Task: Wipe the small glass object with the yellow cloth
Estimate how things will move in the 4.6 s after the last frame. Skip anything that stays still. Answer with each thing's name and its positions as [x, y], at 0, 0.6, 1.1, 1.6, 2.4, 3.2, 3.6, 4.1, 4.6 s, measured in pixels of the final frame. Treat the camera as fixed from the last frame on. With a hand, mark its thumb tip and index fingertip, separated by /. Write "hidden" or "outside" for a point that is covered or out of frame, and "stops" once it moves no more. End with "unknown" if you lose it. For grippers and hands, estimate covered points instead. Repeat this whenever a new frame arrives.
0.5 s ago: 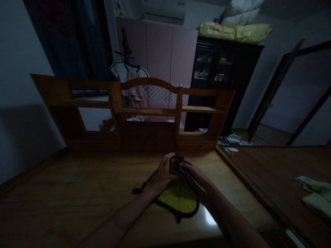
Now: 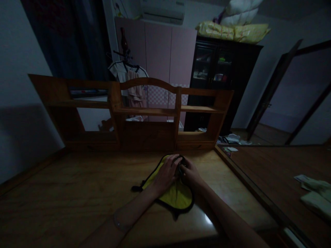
small round glass object: [177, 168] [180, 170] [179, 170] [178, 167] [174, 163] stops
left hand: [179, 174]/[183, 159] [180, 178]/[184, 161] [181, 178]/[180, 158] [180, 175]/[177, 156] [178, 171]/[171, 152] [179, 169]/[168, 150] stops

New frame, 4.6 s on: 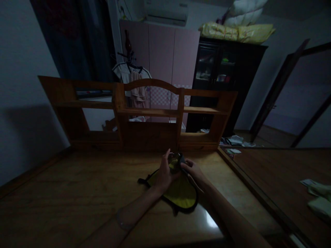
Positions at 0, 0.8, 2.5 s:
small round glass object: [174, 162] [178, 165] [179, 168]
left hand: [181, 170]/[169, 150] [176, 173]/[184, 160] [181, 173]/[181, 156]

